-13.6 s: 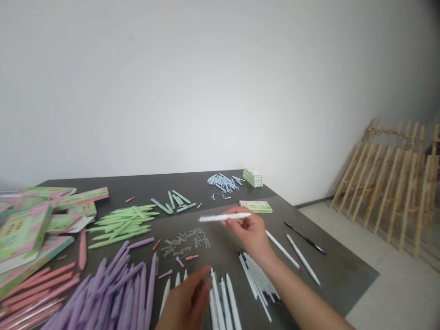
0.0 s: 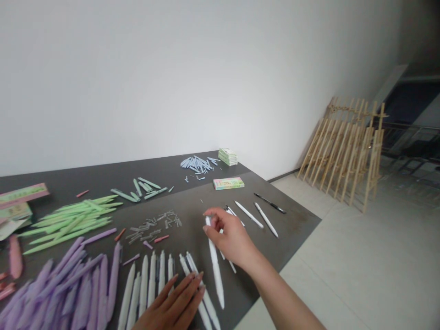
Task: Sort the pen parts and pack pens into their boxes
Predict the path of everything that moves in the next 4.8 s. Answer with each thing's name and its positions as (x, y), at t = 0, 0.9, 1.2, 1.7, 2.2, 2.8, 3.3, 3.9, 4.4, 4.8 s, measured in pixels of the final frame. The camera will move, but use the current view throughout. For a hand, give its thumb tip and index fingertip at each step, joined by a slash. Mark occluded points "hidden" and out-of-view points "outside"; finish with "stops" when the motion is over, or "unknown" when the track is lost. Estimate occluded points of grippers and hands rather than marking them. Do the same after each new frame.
white retractable pen: (215, 262) (203, 273) (206, 269) (207, 278) (207, 278) (207, 278) (207, 278) (207, 278) hidden hidden
white retractable pen: (203, 291) (203, 291) (205, 298) (202, 280) (194, 276) (179, 269) (163, 286) (166, 293) (163, 288) (165, 282)
right hand: (207, 227)/(203, 218) (194, 272)/(190, 263) (196, 281)/(190, 267) (203, 261)/(193, 247) (192, 259)/(187, 248) (180, 245)/(174, 224) (168, 248)/(170, 224) (165, 253)/(168, 231) (172, 242)/(186, 207) (183, 231)/(173, 226)

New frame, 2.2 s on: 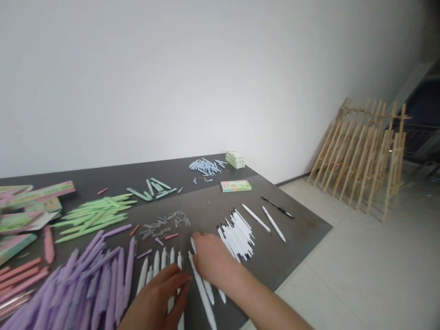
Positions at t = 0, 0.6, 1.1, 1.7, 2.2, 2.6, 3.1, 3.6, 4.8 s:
white retractable pen: (203, 271) (189, 262) (177, 274) (179, 281) (178, 274) (180, 269) (193, 278) stops
left hand: (187, 286)/(194, 287) (197, 264)/(194, 268) (190, 275)/(189, 284) (193, 280)/(196, 296) (194, 283)/(196, 320) (194, 281)/(197, 302) (200, 294)/(204, 310) (202, 304)/(199, 308) (201, 297)/(204, 303)
right hand: (200, 256)/(196, 246) (190, 242)/(184, 221) (180, 242)/(182, 220) (177, 247)/(180, 227) (184, 237)/(196, 206) (194, 228)/(184, 223) (200, 226)/(192, 235) (203, 224)/(185, 236) (205, 227)/(190, 227)

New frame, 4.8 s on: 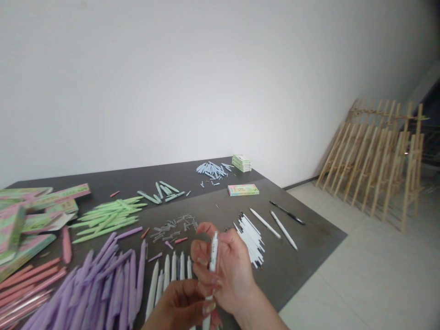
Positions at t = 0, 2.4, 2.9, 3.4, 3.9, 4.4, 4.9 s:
white retractable pen: (210, 282) (188, 277) (181, 292) (180, 296) (170, 273) (169, 273) (139, 246)
left hand: (216, 305)/(218, 311) (187, 280)/(192, 287) unknown
right hand: (218, 232)/(204, 232) (202, 249)/(182, 258) (192, 270)/(186, 256) (186, 266)/(185, 266) (177, 240)/(177, 243) (178, 220)/(185, 239) (158, 252)/(144, 280)

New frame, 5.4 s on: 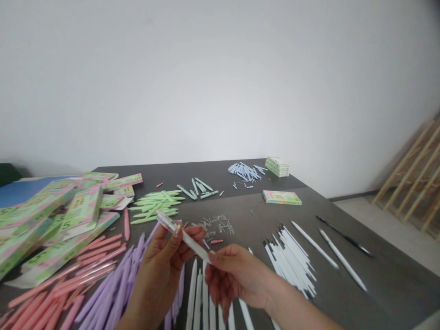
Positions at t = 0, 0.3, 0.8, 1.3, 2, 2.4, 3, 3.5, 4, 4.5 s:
white retractable pen: (187, 239) (186, 237) (184, 239) (189, 240) (188, 242) (184, 255) (189, 261) (191, 252) (187, 244) (184, 242)
left hand: (190, 231)/(184, 228) (188, 231)/(183, 227) (187, 232)/(183, 232) (183, 229)/(188, 225) (167, 225)/(183, 219) (165, 227)/(179, 229) (170, 227)/(188, 225) (167, 223)/(176, 228) (179, 226)/(178, 219) (177, 226)/(175, 225)
right hand: (209, 250)/(206, 279) (212, 244)/(205, 268) (214, 245)/(215, 266) (208, 251)/(207, 267) (210, 251)/(207, 272) (202, 260)/(203, 280) (203, 264)/(201, 293) (207, 256)/(198, 279) (209, 256)/(210, 278) (205, 255)/(212, 278)

